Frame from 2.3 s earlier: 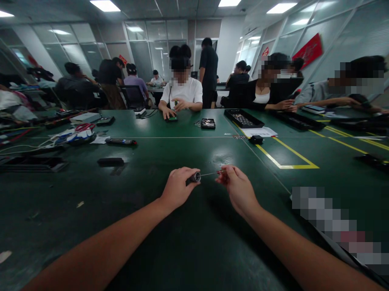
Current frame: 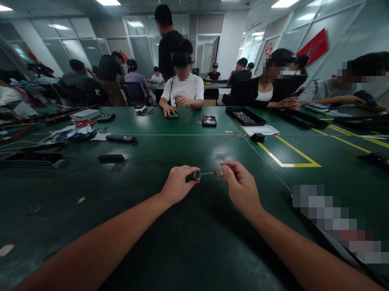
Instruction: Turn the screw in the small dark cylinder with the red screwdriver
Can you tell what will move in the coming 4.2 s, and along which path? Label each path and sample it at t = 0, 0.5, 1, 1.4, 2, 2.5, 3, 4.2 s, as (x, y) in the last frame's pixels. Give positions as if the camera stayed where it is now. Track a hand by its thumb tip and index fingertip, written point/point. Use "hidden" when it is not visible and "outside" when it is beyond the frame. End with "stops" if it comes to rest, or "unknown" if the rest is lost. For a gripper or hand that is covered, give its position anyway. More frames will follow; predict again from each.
small dark cylinder: (194, 175) (192, 171) (194, 173) (194, 174) (192, 173) (194, 174) (194, 174) (217, 186)
red screwdriver: (217, 172) (225, 168) (219, 168) (218, 172) (222, 167) (219, 167) (216, 169) (232, 160)
left hand: (198, 181)/(201, 171) (196, 176)/(198, 165) (198, 179)/(199, 167) (198, 180)/(200, 169) (195, 177)/(197, 166) (197, 180)/(199, 169) (195, 178)/(199, 169) (212, 191)/(218, 182)
right hand: (223, 165)/(218, 168) (228, 160)/(228, 166) (226, 162)/(221, 164) (225, 164)/(219, 168) (228, 160)/(227, 166) (227, 161)/(222, 164) (221, 165)/(217, 166) (243, 156)/(237, 158)

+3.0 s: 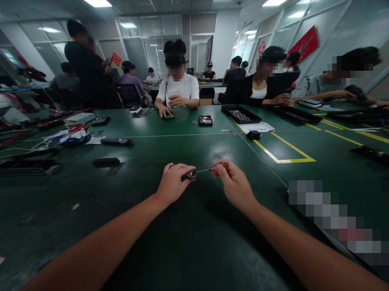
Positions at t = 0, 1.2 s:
small dark cylinder: (190, 175) (214, 186)
red screwdriver: (212, 169) (227, 159)
left hand: (192, 178)/(195, 169) (210, 191)/(215, 182)
right hand: (216, 165)/(213, 166) (238, 154)/(232, 157)

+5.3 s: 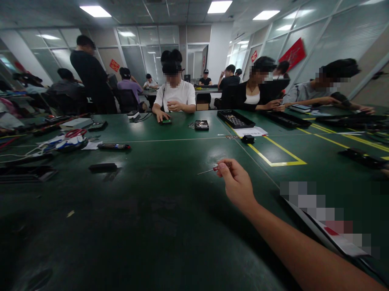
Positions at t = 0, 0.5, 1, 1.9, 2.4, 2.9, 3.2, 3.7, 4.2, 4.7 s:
small dark cylinder: hidden hidden (68, 179) (188, 183) stops
red screwdriver: (215, 169) (215, 170) (215, 171) (218, 174) (208, 174) stops
right hand: (220, 163)/(216, 165) (219, 164)/(216, 166) (220, 164)/(216, 167) (219, 165)/(218, 170) (210, 170)/(210, 169) (217, 166)/(210, 175) (212, 171)/(209, 169) stops

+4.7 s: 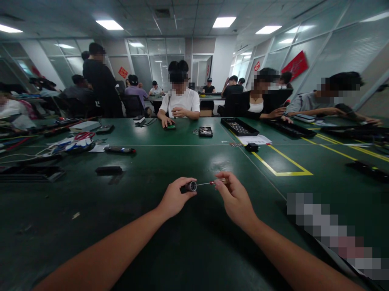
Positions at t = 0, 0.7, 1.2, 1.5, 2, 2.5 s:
red screwdriver: (213, 183) (212, 183) (211, 181) (213, 182) (218, 178) (222, 175)
left hand: (194, 193)/(197, 181) (194, 193)/(197, 180) (194, 193)/(197, 181) (195, 192)/(198, 180) (191, 190)/(195, 177) (197, 204)/(210, 199)
right hand: (216, 179)/(214, 176) (217, 180)/(214, 177) (217, 178)/(214, 177) (218, 177)/(215, 178) (224, 171)/(222, 175) (228, 168)/(226, 173)

